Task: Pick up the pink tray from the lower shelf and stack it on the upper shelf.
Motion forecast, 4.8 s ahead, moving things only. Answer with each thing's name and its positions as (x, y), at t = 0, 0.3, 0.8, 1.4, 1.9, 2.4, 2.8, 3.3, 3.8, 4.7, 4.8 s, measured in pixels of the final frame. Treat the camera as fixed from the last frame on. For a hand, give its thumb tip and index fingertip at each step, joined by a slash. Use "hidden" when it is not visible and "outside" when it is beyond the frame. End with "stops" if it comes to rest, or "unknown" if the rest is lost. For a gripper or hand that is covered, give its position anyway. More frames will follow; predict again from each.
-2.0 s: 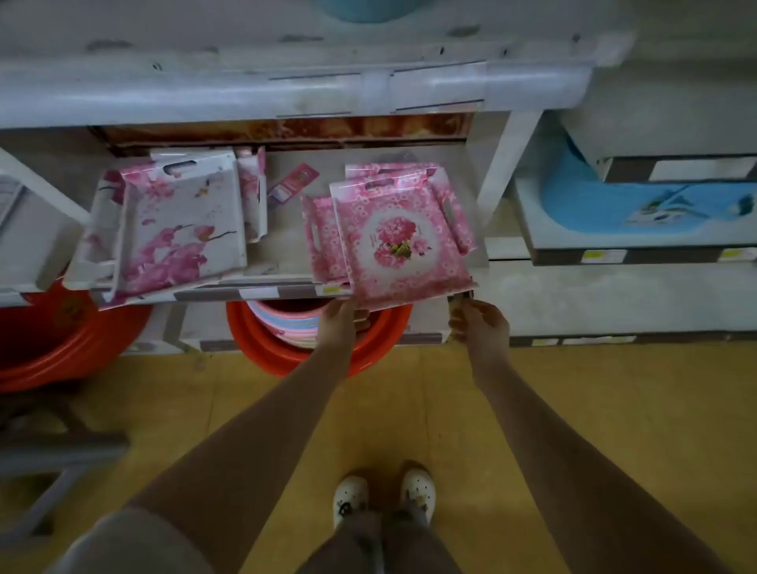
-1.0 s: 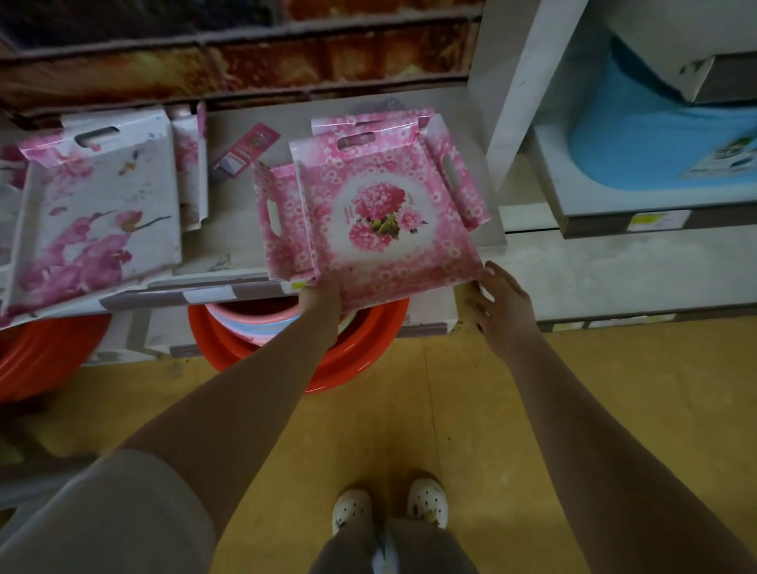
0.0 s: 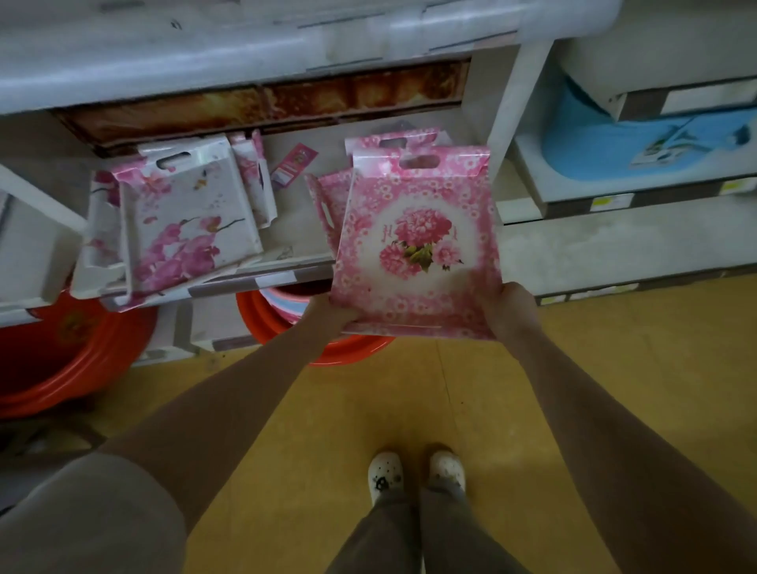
pink floral tray: (419, 243) (389, 268) (422, 420) (256, 546) outside outside outside outside outside outside outside
left hand: (367, 313)/(352, 306) (331, 318)/(323, 309) (324, 462)/(304, 440) outside/(143, 573) outside outside outside outside outside outside outside
right hand: (475, 282)/(483, 306) (472, 286)/(483, 331) (532, 403)/(566, 462) (458, 475)/(496, 560) outside outside outside outside outside outside outside

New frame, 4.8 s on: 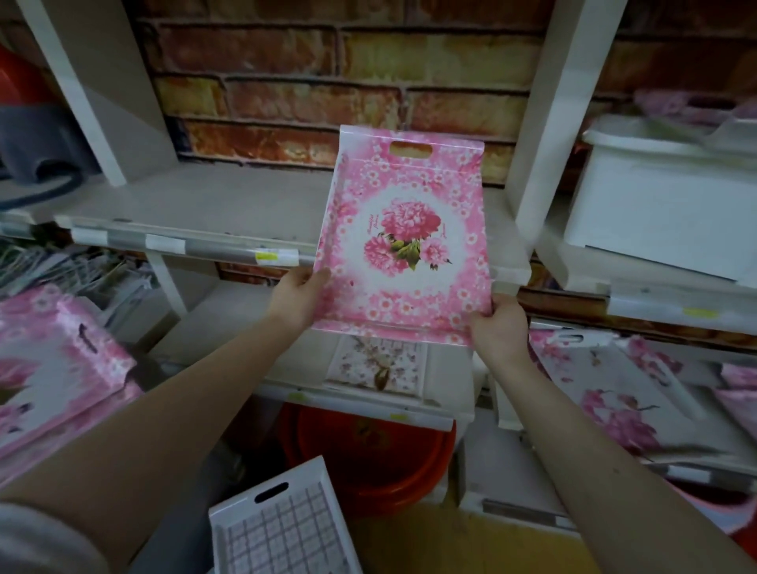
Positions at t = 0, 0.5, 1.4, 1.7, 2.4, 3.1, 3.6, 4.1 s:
pink floral tray: (406, 237) (420, 185) (430, 190) (434, 194) (433, 201) (435, 195) (432, 206) (432, 206)
left hand: (332, 265)/(328, 280) (350, 195)/(346, 217) (381, 177)/(365, 190) (388, 184)/(369, 195) (397, 214)/(375, 208) (393, 211)/(377, 203) (409, 264)/(400, 255) (464, 301)/(452, 296)
right hand: (479, 315)/(482, 321) (481, 230)/(485, 242) (481, 199)/(482, 214) (485, 203)/(486, 217) (473, 215)/(485, 228) (482, 211)/(493, 224) (497, 289)/(499, 300) (562, 346)/(557, 345)

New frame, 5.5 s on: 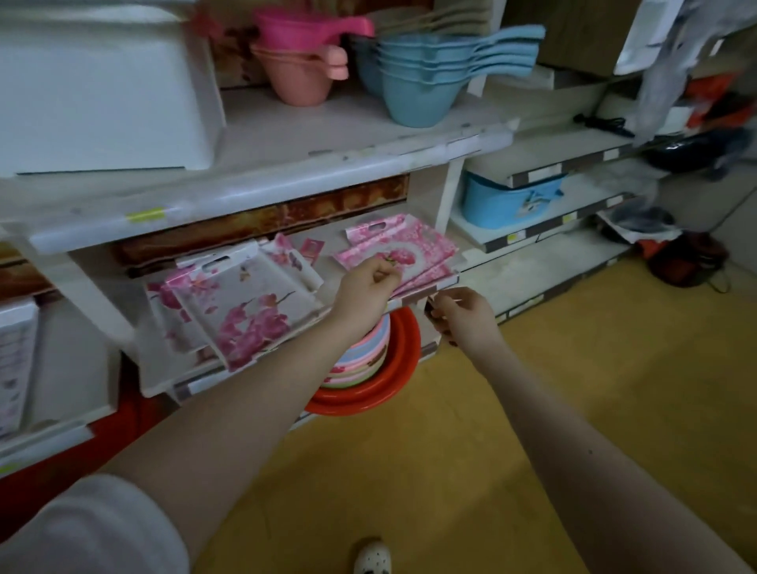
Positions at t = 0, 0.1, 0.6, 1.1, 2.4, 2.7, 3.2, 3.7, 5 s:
pink floral tray: (400, 253) (400, 253) (400, 253) (400, 253) (412, 278) (420, 284) (429, 285) (417, 269) (93, 508)
left hand: (397, 272)/(399, 276) (391, 259)/(394, 262) (382, 257)/(383, 261) (397, 263)/(388, 265) (443, 307)/(443, 306) (411, 300)/(405, 306) (396, 290)/(400, 291) (415, 284)/(395, 292) outside
right hand: (437, 298)/(433, 309) (430, 284)/(426, 289) (418, 265)/(416, 266) (430, 259)/(430, 264) (441, 296)/(434, 301) (459, 302)/(452, 302) (473, 298)/(468, 305) (482, 278)/(489, 288) (282, 494)/(274, 496)

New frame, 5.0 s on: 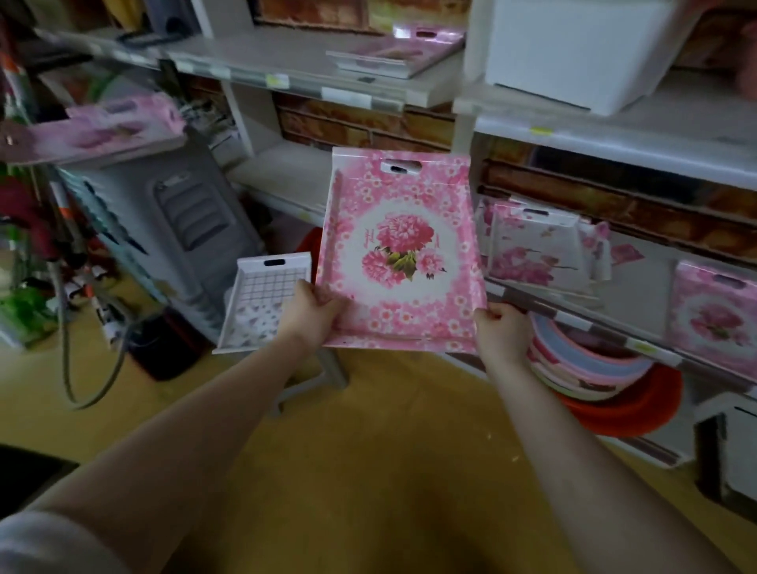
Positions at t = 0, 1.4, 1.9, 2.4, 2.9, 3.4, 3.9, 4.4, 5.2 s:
pink floral tray: (401, 250) (238, 142) (229, 111) (268, 63) (339, 33) (375, 23) (385, 35) (389, 45) (388, 47)
left hand: (345, 296)/(320, 294) (188, 164)/(180, 168) (168, 125)/(170, 128) (206, 74)/(213, 80) (284, 45)/(286, 53) (321, 19)/(316, 28) (335, 21)/(335, 30) (342, 34)/(340, 38) (341, 40)/(340, 45)
right hand: (479, 305)/(472, 307) (281, 175)/(271, 175) (240, 153)/(223, 155) (270, 104)/(249, 104) (353, 62)/(338, 61) (398, 24)/(409, 24) (407, 25)/(412, 25) (406, 30)/(415, 36) (393, 40)/(411, 47)

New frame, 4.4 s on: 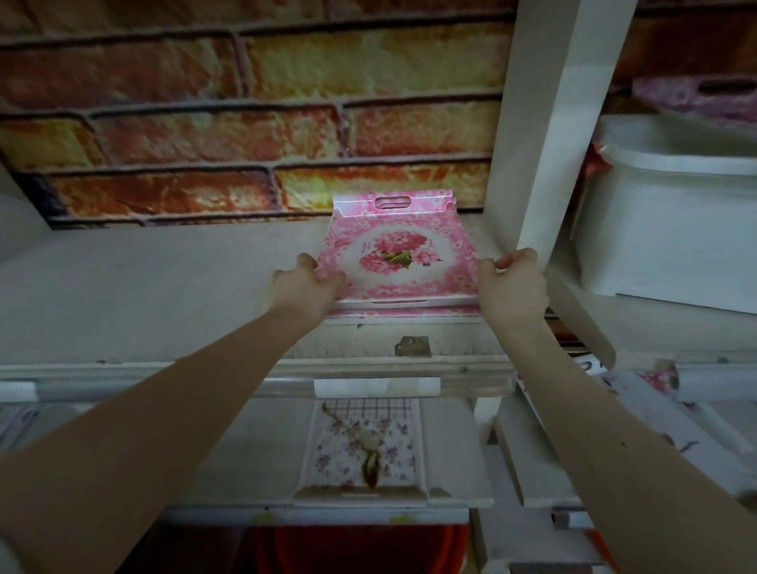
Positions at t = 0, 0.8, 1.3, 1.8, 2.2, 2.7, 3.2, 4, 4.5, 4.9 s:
left hand: (335, 269)/(316, 268) (353, 291)/(335, 289) (357, 370)/(345, 347) outside unknown
right hand: (492, 257)/(502, 260) (482, 281)/(496, 276) (506, 346)/(509, 323) outside unknown

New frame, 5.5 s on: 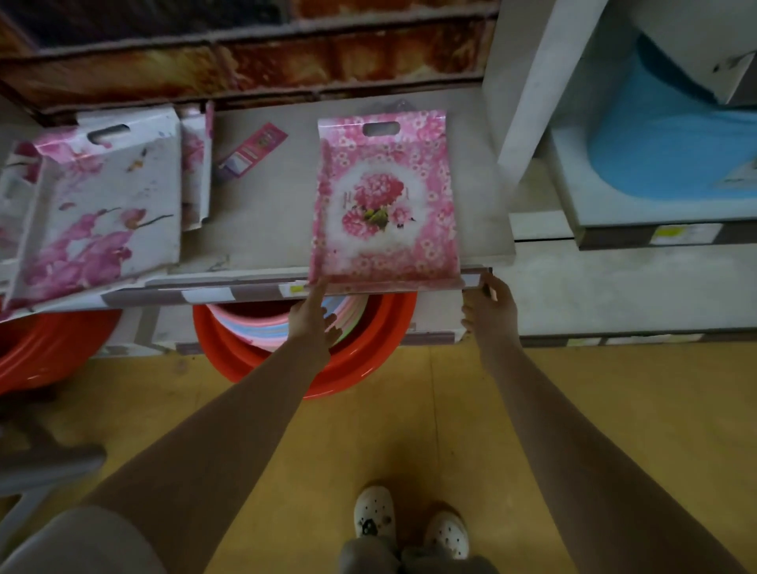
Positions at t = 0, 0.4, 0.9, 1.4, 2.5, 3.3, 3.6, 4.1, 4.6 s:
pink floral tray: (381, 205) (381, 204) (380, 242) (361, 248) outside hidden hidden hidden hidden
left hand: (330, 276)/(328, 292) (333, 273)/(339, 277) (321, 319)/(325, 315) (278, 339)/(276, 355) unknown
right hand: (465, 288)/(474, 275) (452, 280)/(459, 277) (458, 310)/(454, 320) (455, 314)/(471, 357) outside unknown

